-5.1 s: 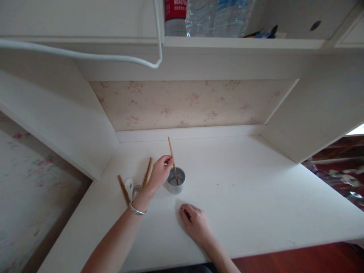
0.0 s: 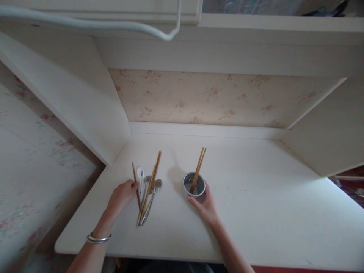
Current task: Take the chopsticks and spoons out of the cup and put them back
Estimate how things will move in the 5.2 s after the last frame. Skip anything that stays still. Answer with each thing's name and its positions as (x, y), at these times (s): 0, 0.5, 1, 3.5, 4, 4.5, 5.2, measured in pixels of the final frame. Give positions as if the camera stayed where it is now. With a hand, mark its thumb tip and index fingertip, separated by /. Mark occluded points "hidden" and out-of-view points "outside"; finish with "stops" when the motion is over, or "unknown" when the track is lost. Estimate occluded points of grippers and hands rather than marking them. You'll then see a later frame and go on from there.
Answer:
wooden chopstick: (136, 187) (151, 152) (194, 161) hidden hidden hidden hidden
wooden chopstick: (155, 172) (155, 172) (155, 172) (155, 172) (163, 168) (177, 161) (199, 169)
left hand: (138, 182)/(135, 189) (152, 156)/(152, 160) (192, 165)/(192, 170) (194, 202)/(190, 177) (189, 195)/(187, 176) unknown

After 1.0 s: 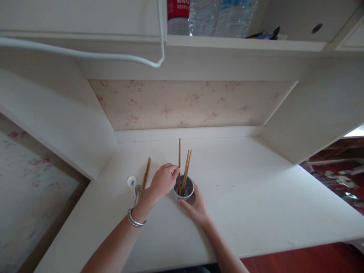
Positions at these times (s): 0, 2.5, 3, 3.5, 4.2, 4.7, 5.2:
wooden chopstick: (146, 177) (146, 177) (152, 173) (163, 166) (187, 172) (186, 174) hidden
left hand: (179, 168)/(180, 173) (185, 205)/(180, 181) (179, 199)/(177, 180) unknown

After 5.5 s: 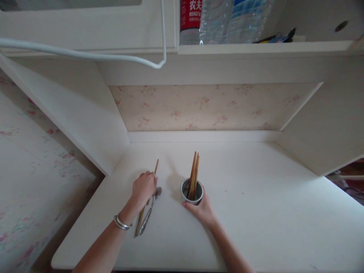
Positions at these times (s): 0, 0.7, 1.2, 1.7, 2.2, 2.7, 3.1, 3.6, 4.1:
wooden chopstick: (154, 180) (156, 171) (185, 156) (193, 171) (192, 171) (193, 172) stops
left hand: (156, 177)/(155, 180) (157, 163)/(156, 163) (184, 153)/(184, 156) (191, 173)/(192, 175) (190, 172)/(192, 175) (194, 175)/(193, 180) (194, 177)/(193, 176) (198, 205)/(187, 178) (194, 203)/(186, 193)

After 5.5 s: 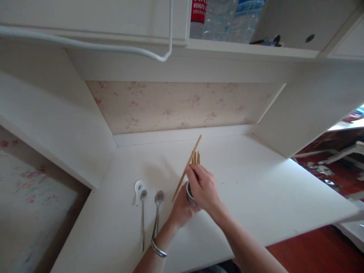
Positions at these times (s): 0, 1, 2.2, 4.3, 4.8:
wooden chopstick: (187, 168) (201, 173) hidden hidden hidden
metal spoon with shaped handle: (157, 212) (157, 212) (161, 211) (187, 184) (188, 182)
long thin metal spoon: (143, 215) (143, 215) (143, 215) (141, 220) (152, 210)
left hand: (204, 203)/(196, 182) (206, 206)/(196, 181) (161, 204)/(159, 211) (203, 210)/(193, 185) (202, 209)/(193, 184)
right hand: (188, 168)/(184, 174) (202, 178)/(202, 183) unknown

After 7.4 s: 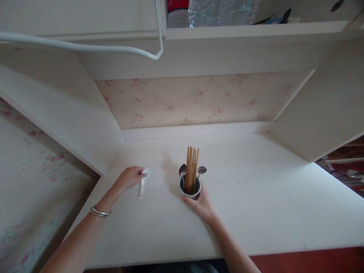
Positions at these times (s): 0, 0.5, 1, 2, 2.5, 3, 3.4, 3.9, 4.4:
perforated metal cup: hidden hidden (193, 189) (236, 158) (239, 162) stops
metal spoon with shaped handle: hidden hidden (184, 171) (237, 145) (240, 148) stops
long thin metal spoon: hidden hidden (200, 174) (253, 150) (257, 153) stops
white ceramic spoon: (144, 180) (182, 165) (191, 181) (242, 154) (246, 158) stops
left hand: (145, 173)/(144, 177) (180, 160)/(178, 159) (188, 181)/(188, 179) (177, 183)/(172, 192) (178, 185)/(174, 193) (179, 185)/(174, 194) (179, 186)/(175, 194) (177, 187)/(176, 194) (178, 189)/(177, 196)

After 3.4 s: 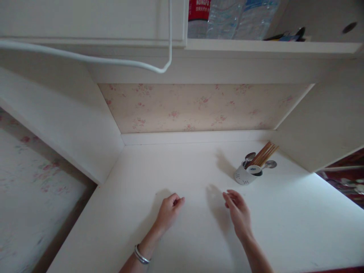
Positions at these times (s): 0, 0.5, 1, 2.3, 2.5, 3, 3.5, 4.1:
perforated metal cup: (246, 174) (246, 174) (246, 174) (246, 174) (246, 174) (246, 174) (237, 176) (184, 234)
metal spoon with shaped handle: (248, 160) (248, 160) (248, 160) (248, 160) (248, 160) (248, 160) (234, 161) hidden
long thin metal spoon: (266, 166) (266, 166) (266, 166) (266, 166) (266, 166) (266, 166) (251, 164) hidden
white ceramic spoon: (254, 169) (254, 169) (254, 169) (254, 169) (254, 169) (254, 169) (242, 170) hidden
left hand: (184, 198)/(180, 207) (182, 200)/(181, 207) (182, 201)/(182, 209) (182, 201)/(181, 209) (183, 201)/(182, 209) (185, 201)/(181, 210) (181, 198)/(178, 203) (165, 190)/(174, 185)
right hand: (226, 193)/(228, 192) (182, 200)/(176, 201) (183, 201)/(177, 202) (183, 201)/(177, 202) (184, 201)/(180, 199) (241, 179)/(267, 180) (228, 172)/(234, 168) (187, 208)/(176, 219)

